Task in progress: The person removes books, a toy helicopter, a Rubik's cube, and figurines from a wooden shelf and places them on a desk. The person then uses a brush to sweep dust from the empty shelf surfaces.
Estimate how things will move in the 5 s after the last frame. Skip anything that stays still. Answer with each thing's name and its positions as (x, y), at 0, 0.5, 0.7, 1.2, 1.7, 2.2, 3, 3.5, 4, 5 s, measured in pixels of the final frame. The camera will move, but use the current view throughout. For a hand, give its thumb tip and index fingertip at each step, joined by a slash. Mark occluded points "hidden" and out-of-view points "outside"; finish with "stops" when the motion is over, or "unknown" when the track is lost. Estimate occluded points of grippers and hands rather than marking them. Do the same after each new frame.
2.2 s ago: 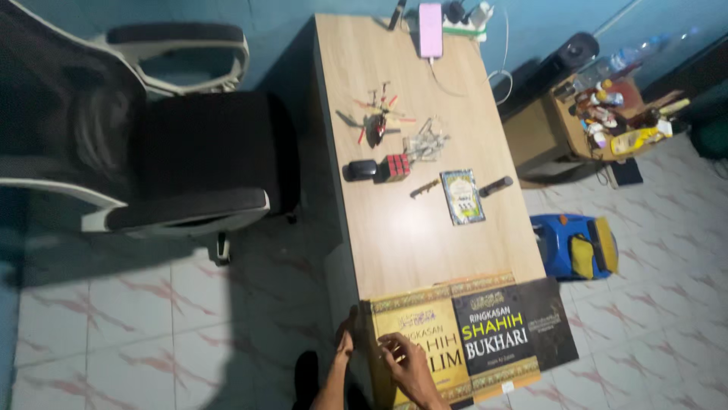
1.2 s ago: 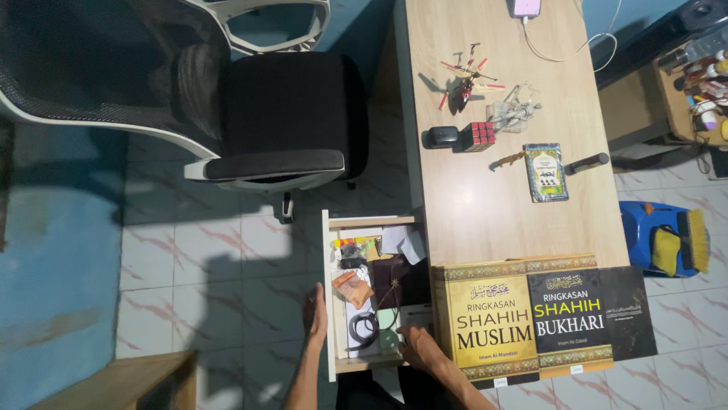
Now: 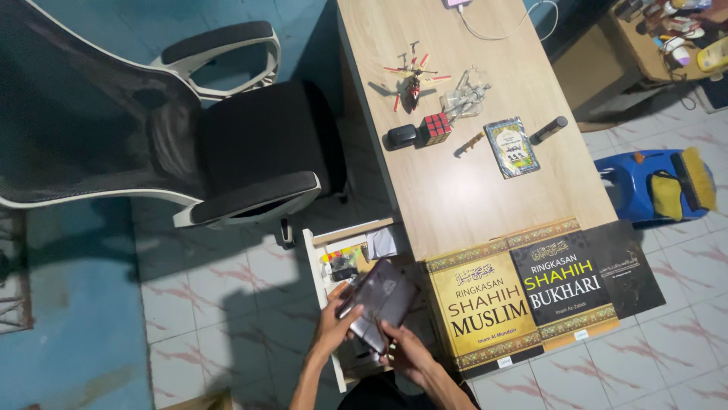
white desk drawer: (353, 302) (353, 302) (359, 291) (366, 300) (392, 295) hidden hidden hidden hidden hidden
brown leather journal: (380, 303) (421, 218) (452, 192) (454, 207) (448, 205) stops
dark gray hardcover book: (624, 269) (624, 269) (624, 269) (624, 269) (624, 269) (624, 269) (624, 269) (624, 269) (610, 277) (605, 280)
left hand: (361, 310)/(353, 313) (320, 311)/(304, 305) (340, 314)/(315, 303) (350, 319)/(337, 309) (389, 312)/(380, 300) (432, 295)/(424, 297) (435, 299)/(420, 285) (444, 308)/(404, 297) (471, 341)/(438, 317) (551, 355)/(550, 298)
right hand: (384, 323)/(380, 335) (420, 245)/(405, 246) (445, 204)/(438, 210) (445, 220)/(440, 223) (481, 292)/(469, 278) (495, 367)/(484, 352) (531, 322)/(513, 307) (599, 305)/(583, 293) (628, 307)/(647, 288) (617, 301)/(623, 285)

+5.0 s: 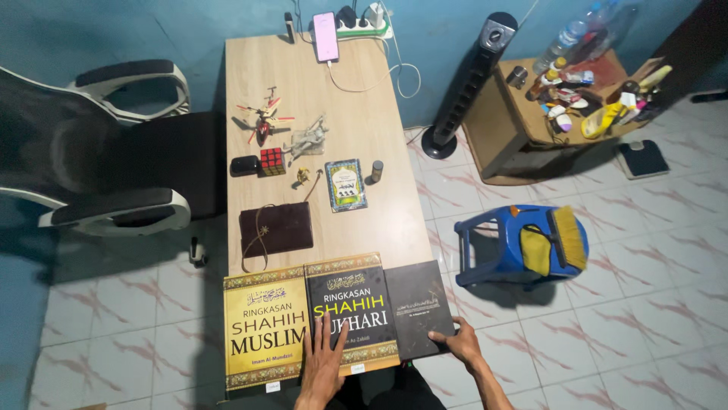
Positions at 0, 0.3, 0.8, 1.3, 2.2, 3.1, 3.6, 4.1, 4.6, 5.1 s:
dark gray hardcover book: (420, 309) (424, 297) (410, 225) (388, 212) (391, 195) stops
black Shahih Bukhari book: (351, 313) (351, 313) (351, 313) (351, 313) (362, 307) (403, 286) (390, 283) (379, 281) (397, 294) (402, 300)
small orange-bristled brush: (514, 211) (514, 211) (514, 211) (514, 211) (514, 211) (514, 211) (514, 211) (520, 209) (485, 229) (419, 275)
left hand: (342, 377)/(345, 319) (344, 378)/(346, 317) (339, 369)/(349, 315) (368, 381)/(368, 326) (357, 344)/(345, 306) (400, 303)/(391, 276) unknown
right hand: (429, 331)/(448, 317) (446, 305)/(452, 303) (428, 237)/(435, 238) (407, 220)/(421, 222) (379, 295)/(395, 284) (465, 281)/(473, 275) (528, 226)/(531, 221) (535, 206)/(533, 203) (502, 233)/(498, 235) (433, 289)/(432, 292)

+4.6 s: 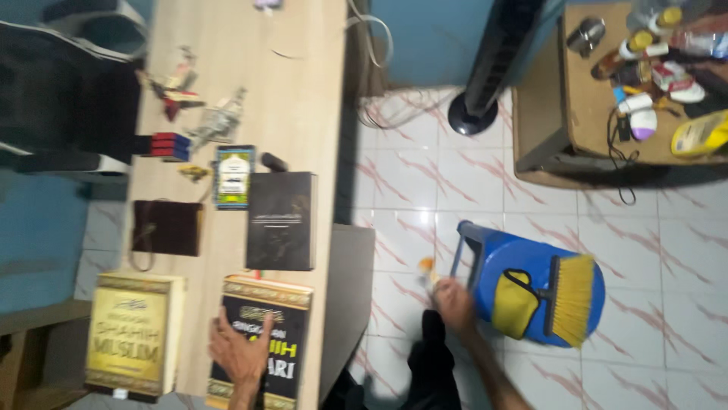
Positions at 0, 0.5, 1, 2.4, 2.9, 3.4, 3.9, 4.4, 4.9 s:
black Shahih Bukhari book: (262, 339) (281, 339) (281, 344) (260, 319) (260, 319) (260, 319) (260, 319) hidden hidden
small orange-bristled brush: (430, 271) (311, 315) (297, 314) hidden (276, 297) (276, 297) hidden hidden hidden
yellow-bristled broom head: (571, 298) (571, 298) (571, 298) (561, 287) (545, 331) outside outside outside outside
left hand: (270, 319)/(221, 309) (258, 323)/(234, 304) (245, 344)/(230, 321) (522, 352)/(518, 322) (481, 397)/(465, 362) outside outside outside outside
right hand: (443, 286)/(439, 286) (317, 339)/(316, 341) (301, 338)/(310, 332) (539, 320)/(575, 302) (560, 364)/(533, 349) outside outside outside outside

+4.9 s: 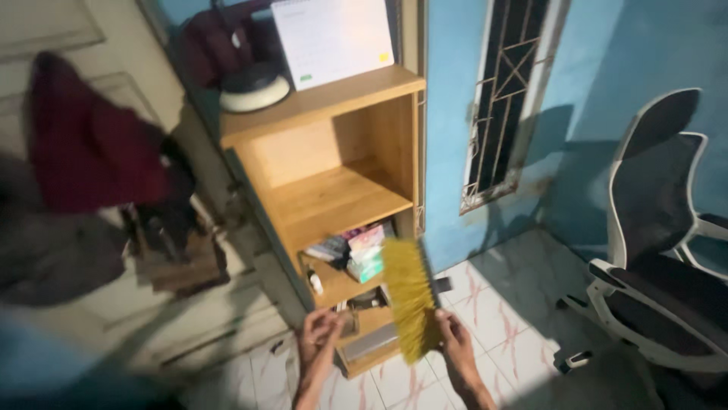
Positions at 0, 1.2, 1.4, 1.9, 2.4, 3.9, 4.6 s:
yellow-bristled broom head: (411, 298) (417, 144) (417, 146) (394, 182) (277, 188) (297, 166) (355, 170)
left hand: (337, 322)/(329, 312) (277, 216)/(270, 215) (278, 217)/(271, 216) (273, 227)/(251, 216) (307, 264)/(300, 259) (292, 228)/(292, 216) (312, 232)/(311, 219)
right hand: (439, 316)/(434, 315) (421, 174)/(424, 174) (423, 177)/(422, 176) (403, 235)/(415, 233) (296, 209)/(304, 195) (322, 196)/(318, 188) (345, 191)/(344, 182)

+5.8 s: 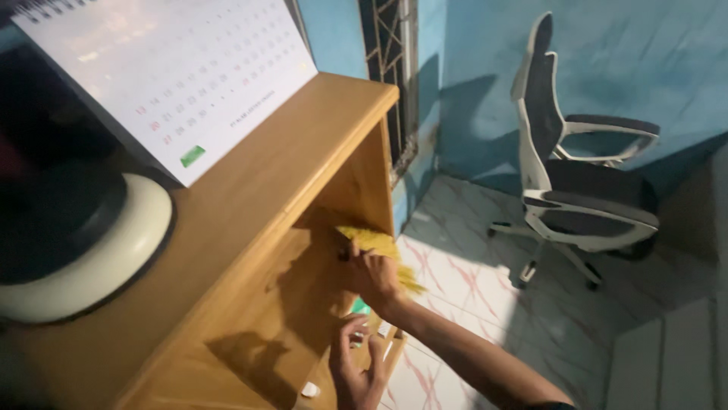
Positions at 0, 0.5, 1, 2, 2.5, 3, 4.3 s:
yellow-bristled broom head: (377, 255) (380, 268) (308, 235) (350, 259) (362, 260) (315, 239) (477, 295)
left hand: (372, 337)/(364, 318) (386, 297)/(362, 278) (294, 228)/(271, 228) (414, 272)/(399, 258) (399, 253)/(381, 240) (303, 222)/(283, 220) (446, 302)/(446, 287)
right hand: (353, 274)/(356, 237) (403, 306)/(397, 265) (372, 300)/(369, 260) (550, 315)/(542, 306) (503, 329)/(495, 319) (454, 310)/(447, 305) (492, 304)/(488, 296)

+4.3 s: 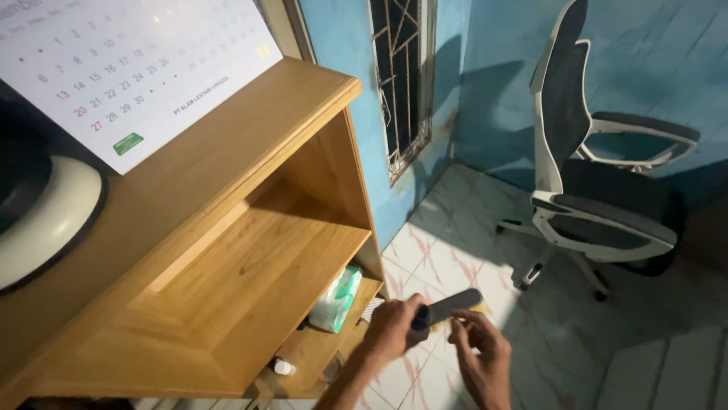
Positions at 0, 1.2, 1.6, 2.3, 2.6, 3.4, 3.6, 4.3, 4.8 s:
yellow-bristled broom head: (446, 311) (369, 283) (308, 266) (355, 315) (302, 280) (372, 342) (368, 350) (255, 221) (291, 231)
left hand: (413, 314)/(415, 299) (362, 305)/(352, 289) (308, 274)/(307, 247) (350, 335)/(345, 312) (304, 284)/(296, 259) (368, 341)/(359, 309) (371, 353)/(361, 320) (270, 212)/(261, 195) (302, 229)/(304, 216)
right hand: (455, 325)/(453, 315) (414, 321)/(418, 302) (438, 323)/(447, 301) (409, 360)/(410, 331) (420, 367)/(425, 337) (396, 400)/(409, 374) (406, 408)/(422, 384) (426, 329)/(434, 313) (410, 293)/(414, 277)

